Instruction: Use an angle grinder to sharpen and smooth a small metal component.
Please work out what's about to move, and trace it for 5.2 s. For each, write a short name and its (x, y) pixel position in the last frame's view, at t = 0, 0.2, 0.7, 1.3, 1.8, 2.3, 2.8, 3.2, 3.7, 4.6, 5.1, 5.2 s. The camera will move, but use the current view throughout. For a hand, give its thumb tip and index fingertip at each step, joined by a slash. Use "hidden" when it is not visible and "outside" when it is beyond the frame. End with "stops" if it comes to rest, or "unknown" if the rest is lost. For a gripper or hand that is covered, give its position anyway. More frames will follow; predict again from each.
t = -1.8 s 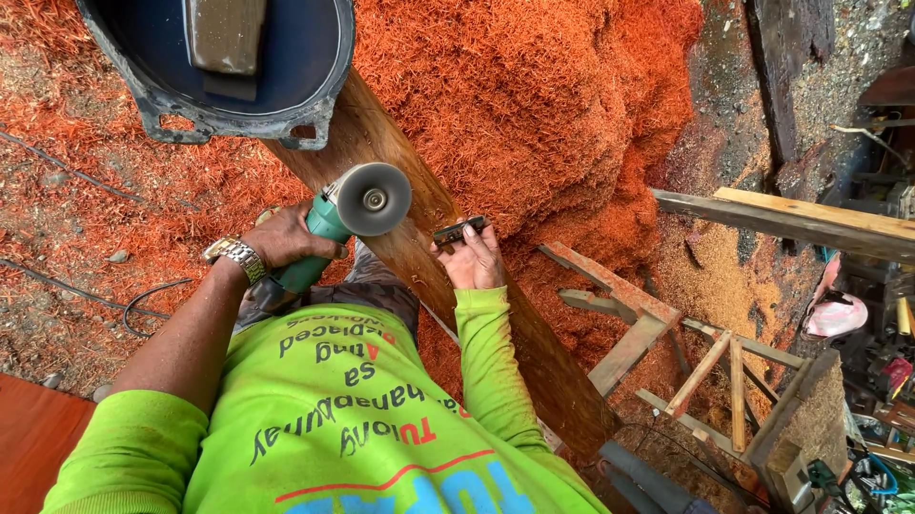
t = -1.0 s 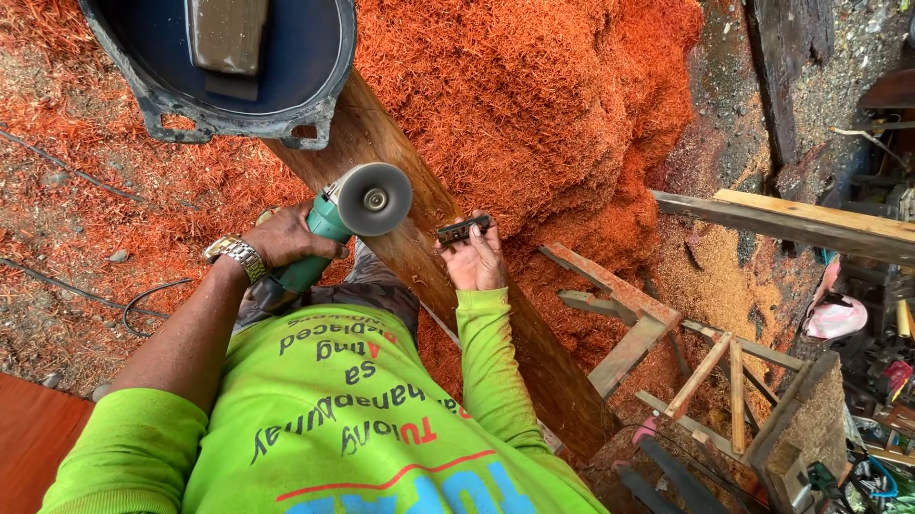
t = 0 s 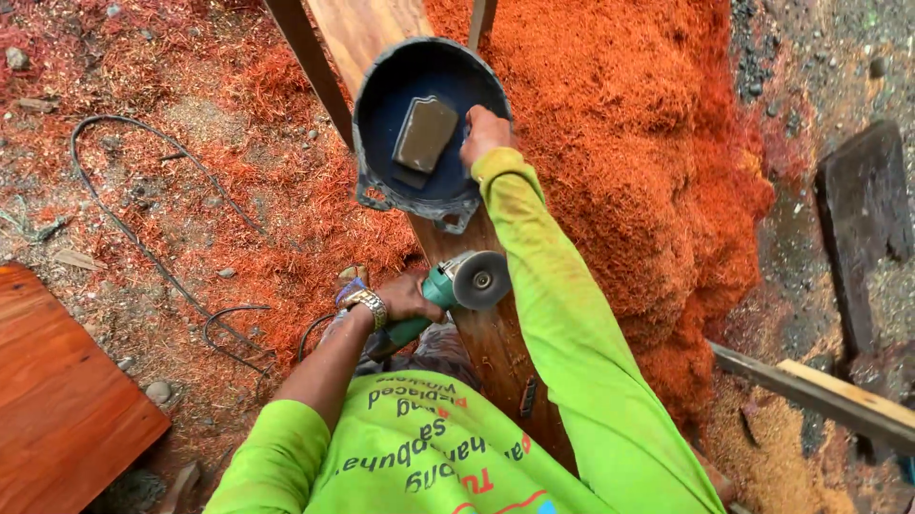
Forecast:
small metal planer blade holder: hidden hidden hidden hidden (487, 126) (509, 152) (521, 161) (527, 162) (527, 166) (552, 172) (573, 182) (575, 186)
right hand: (471, 144)/(466, 126) (471, 150)/(470, 132) (469, 147)/(469, 139) (464, 155)/(469, 142) (487, 136)/(502, 113) (511, 153)/(521, 133) (525, 163)/(536, 143) (529, 163)/(541, 138) (530, 166)/(545, 144) (556, 169)/(570, 144) (576, 182)/(593, 161) (579, 184)/(595, 163)

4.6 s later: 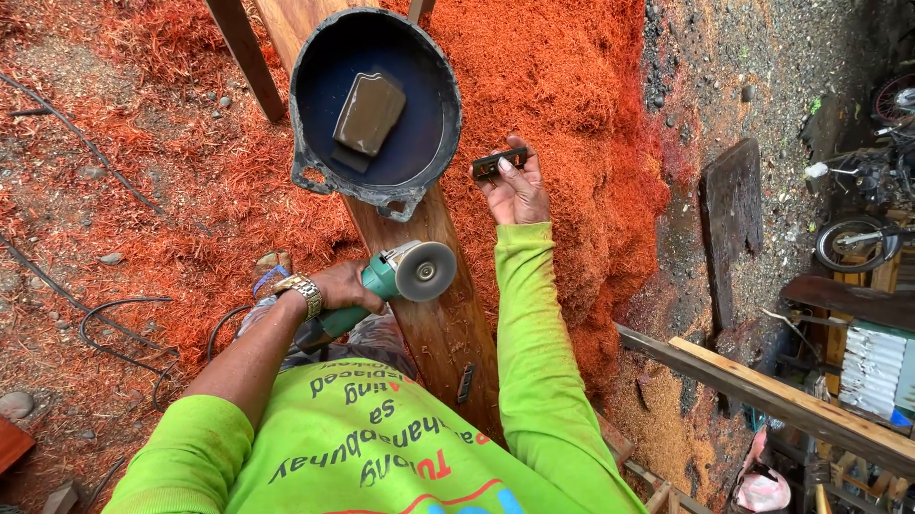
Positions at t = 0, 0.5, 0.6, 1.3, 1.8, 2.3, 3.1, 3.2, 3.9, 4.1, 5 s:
small metal planer blade holder: (465, 383) (465, 383) (465, 383) (465, 383) (465, 383) (489, 358) (513, 363) (510, 360) (484, 341) (481, 337) (445, 295)
small metal planer blade holder: (499, 164) (519, 175) (520, 179) (514, 275) (480, 315) stops
left hand: (385, 315)/(382, 283) (384, 314)/(382, 284) (382, 314)/(380, 284) (385, 307)/(374, 275) (392, 301)/(382, 267) (390, 300)/(385, 266) (376, 298)/(373, 266) stops
right hand: (500, 162)/(514, 138) (520, 175)/(535, 156) (523, 177)/(537, 157) (509, 272)/(525, 253) (478, 320)/(494, 305) (476, 367)/(480, 365) (491, 368)/(500, 361) (489, 365)/(499, 357) (466, 345)/(481, 345) (462, 343)/(477, 341) (446, 311)/(443, 297)

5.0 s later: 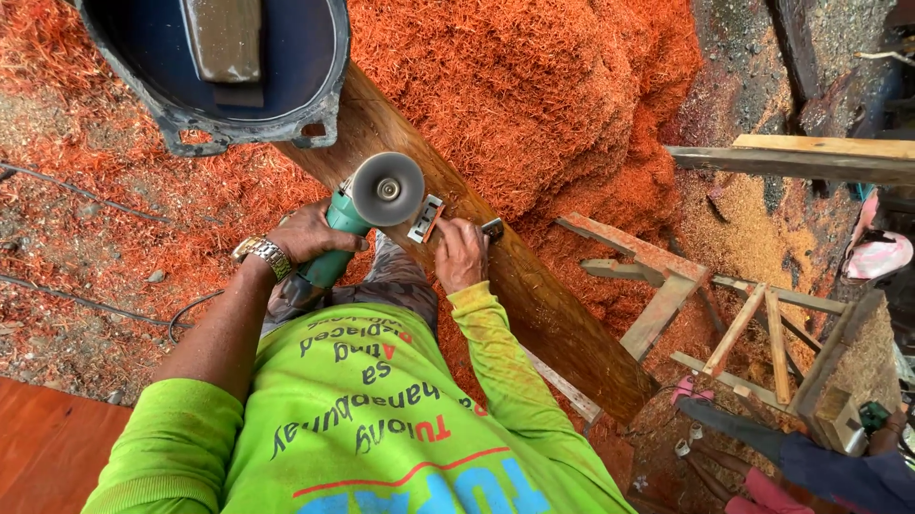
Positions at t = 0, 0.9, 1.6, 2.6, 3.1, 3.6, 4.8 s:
small metal planer blade holder: (426, 220) (439, 212) (393, 210) (389, 205) (391, 203) (397, 201) (410, 188)
right hand: (445, 234)/(435, 221) (426, 226)/(459, 194) (375, 227)/(419, 187) (372, 222)/(413, 191) (375, 218)/(413, 190) (385, 216)/(422, 189) (393, 200)/(434, 183)

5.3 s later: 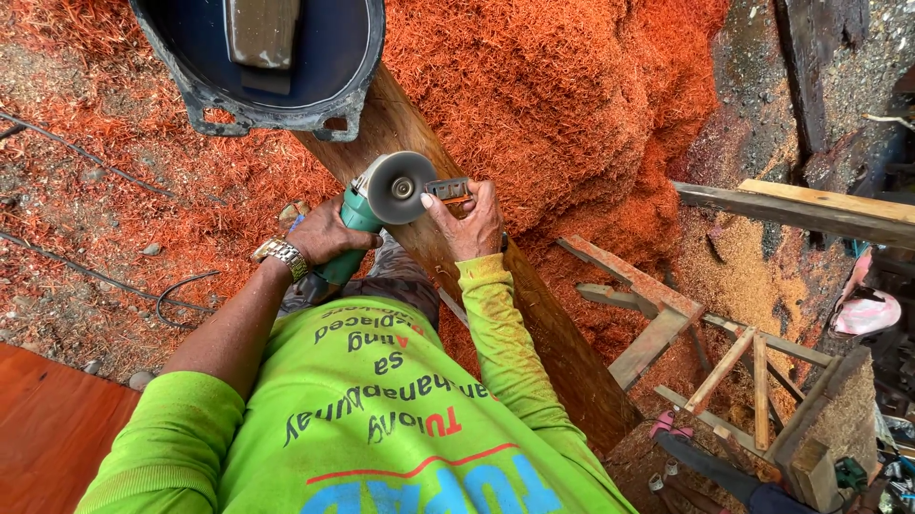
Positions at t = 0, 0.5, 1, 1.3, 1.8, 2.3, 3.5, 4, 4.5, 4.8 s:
green angle grinder: (360, 216) (360, 216) (360, 216) (360, 215) (361, 215) (361, 217) (362, 213) (368, 216) (375, 215) (382, 219)
small metal planer blade holder: (446, 190) (452, 189) (419, 214) (416, 213) (417, 211) (421, 208) (449, 185) (340, 41) (349, 60) (355, 70)
left hand: (379, 244)/(364, 214) (379, 245)/(364, 215) (381, 245)/(364, 215) (380, 246)/(363, 214) (380, 246)/(365, 216) (380, 246)/(365, 214) (380, 246)/(366, 216) (387, 247)/(372, 217) (384, 244)/(374, 213) (396, 246)/(387, 215)
right hand: (424, 199)/(465, 188) (429, 196)/(468, 189) (399, 233)/(438, 195) (393, 230)/(432, 193) (392, 225)/(433, 194) (396, 223)/(436, 195) (432, 194)/(471, 178) (342, 74)/(360, 15) (348, 86)/(366, 19) (352, 93)/(364, 32)

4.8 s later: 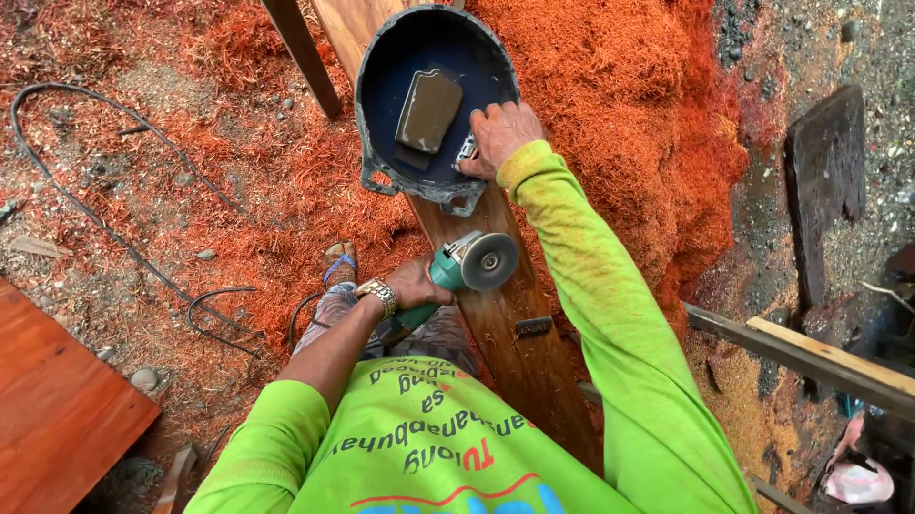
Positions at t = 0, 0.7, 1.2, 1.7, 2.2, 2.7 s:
small metal planer blade holder: (467, 151) (497, 96) (594, 200) (587, 250) (505, 273) (493, 273)
left hand: (455, 302)/(449, 271) (459, 298)/(449, 266) (447, 296)/(430, 270) (449, 294)/(432, 267) (456, 294)/(440, 260) (458, 294)/(439, 264)
right hand: (460, 168)/(484, 125) (485, 117)/(501, 93) (626, 205)/(571, 193) (618, 246)/(599, 265) (489, 288)/(523, 257) (474, 286)/(510, 259)

